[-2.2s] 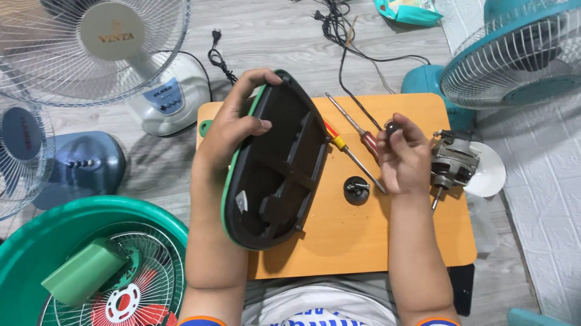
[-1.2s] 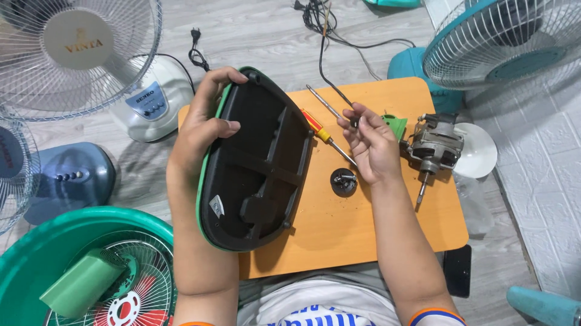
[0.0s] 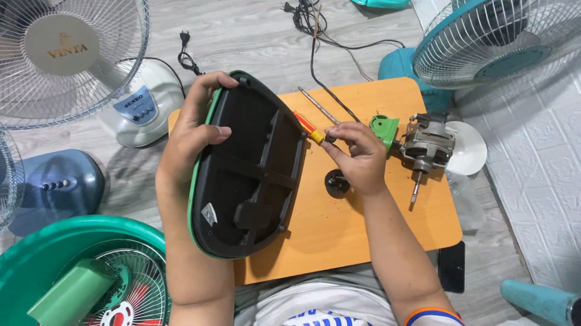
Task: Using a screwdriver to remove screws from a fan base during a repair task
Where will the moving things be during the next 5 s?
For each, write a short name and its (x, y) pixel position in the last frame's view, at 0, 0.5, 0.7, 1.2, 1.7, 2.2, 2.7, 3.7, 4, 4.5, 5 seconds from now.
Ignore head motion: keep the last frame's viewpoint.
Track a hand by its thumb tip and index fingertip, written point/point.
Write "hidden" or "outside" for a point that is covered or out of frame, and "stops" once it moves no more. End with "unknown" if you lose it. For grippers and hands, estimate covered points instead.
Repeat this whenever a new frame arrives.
green fan base with black underside: (245, 167) (245, 167) (243, 166) (246, 167) (246, 170) (237, 180) (238, 188) (249, 190) stops
small black rubber foot: (330, 138) (316, 158) stops
screwdriver with American flag handle: (336, 122) (336, 122) (336, 122) (339, 130) (365, 99) (395, 99) (370, 93) stops
left hand: (224, 134)/(228, 82) (220, 135)/(225, 82) (220, 135)/(225, 81) (222, 138)/(228, 84) (222, 145)/(235, 69) (204, 135)/(228, 80) (203, 138)/(218, 100) (225, 114)/(231, 109) stops
right hand: (322, 144)/(333, 133) (315, 165)/(306, 151) (314, 167)/(309, 150) (342, 149)/(348, 132) (363, 123)/(376, 107) (459, 129)/(503, 117) (462, 72)/(485, 66) (447, 74)/(469, 66) (449, 77)/(468, 71) (452, 79)/(467, 76) (450, 82)/(466, 77)

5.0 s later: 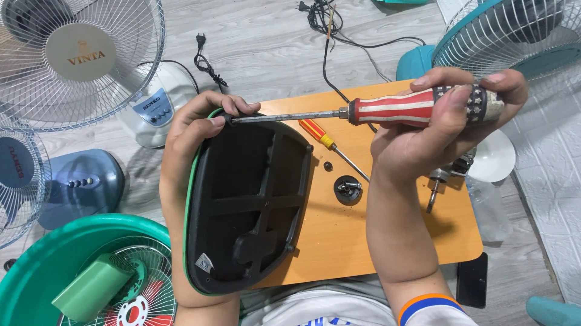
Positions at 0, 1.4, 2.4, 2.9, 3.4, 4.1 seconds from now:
screwdriver with American flag handle: (362, 111) (351, 114) (358, 113) (337, 144) (351, 117) (356, 122)
left hand: (223, 124)/(232, 117) (213, 127)/(244, 90) (216, 129)/(246, 97) (214, 124)/(237, 91) (218, 127)/(244, 91) (218, 129)/(246, 93)
right hand: (462, 93)/(483, 87) (438, 162)/(462, 70) (500, 112)/(492, 68) (414, 195)/(438, 208) (459, 142)/(475, 75) (471, 164)/(475, 87)

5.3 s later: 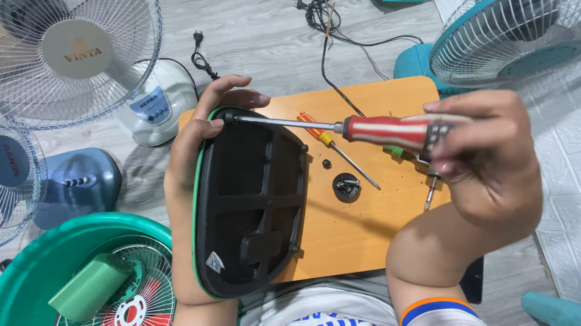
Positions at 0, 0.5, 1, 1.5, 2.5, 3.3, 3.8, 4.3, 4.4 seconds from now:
screwdriver with American flag handle: (352, 129) (357, 116) (358, 126) (359, 116) (361, 114) (360, 110) (360, 120) stops
right hand: (442, 160)/(444, 149) (437, 137)/(487, 101) (420, 152)/(450, 141) (464, 131)/(467, 84) (475, 119)/(473, 85) (467, 125)/(452, 72) (442, 142)/(455, 166) (473, 108)/(471, 81) (453, 127)/(469, 98)

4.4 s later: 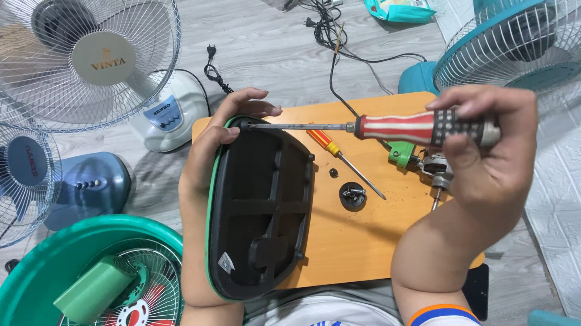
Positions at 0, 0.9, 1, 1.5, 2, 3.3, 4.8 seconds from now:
screwdriver with American flag handle: (367, 127) (364, 125) (366, 119) (363, 135) (366, 116) (362, 122) (357, 106)
right hand: (457, 136)/(472, 111) (440, 162)/(470, 107) (462, 145)/(454, 82) (433, 155)/(456, 191) (479, 84)/(465, 79) (442, 136)/(452, 114) (400, 118)/(384, 87)

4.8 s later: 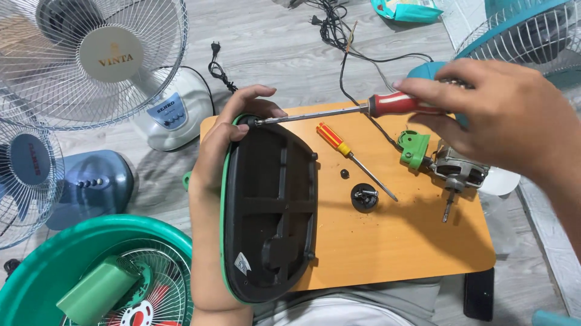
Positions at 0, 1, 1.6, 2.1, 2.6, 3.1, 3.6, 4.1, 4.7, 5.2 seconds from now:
green fan base with black underside: (269, 208) (269, 205) (270, 207) (268, 206) (268, 209) (265, 207) (266, 208) (273, 210) (276, 213) (279, 216)
screwdriver with American flag handle: (375, 106) (377, 100) (373, 93) (370, 117) (367, 116) (367, 113) (379, 99) (395, 99) (392, 109) (403, 316)
left hand: (243, 134)/(272, 94) (244, 132)/(274, 90) (242, 132)/(272, 92) (241, 132)/(270, 90) (246, 132)/(278, 92) (246, 129)/(275, 85) (247, 128)/(275, 85) (262, 132)/(288, 84) (259, 133)/(285, 90) (266, 126)/(269, 121)
right hand: (420, 119)/(404, 87) (382, 116)/(439, 118) (390, 67)/(442, 86) (386, 124)/(384, 119) (366, 122)/(345, 113) (316, 122)/(317, 132) (329, 111)/(314, 106) (304, 122)/(309, 126) (311, 112)/(301, 111) (435, 270)/(417, 286)

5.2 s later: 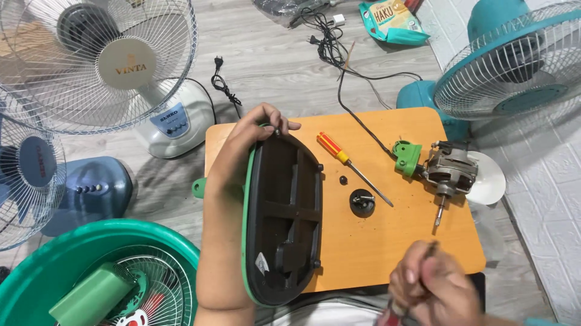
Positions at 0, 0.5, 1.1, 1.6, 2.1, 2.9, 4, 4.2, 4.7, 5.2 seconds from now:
screwdriver with American flag handle: (397, 308) (398, 239) (400, 168) (401, 85) (380, 142) (384, 105) (384, 102) (385, 112) (385, 113) (386, 141)

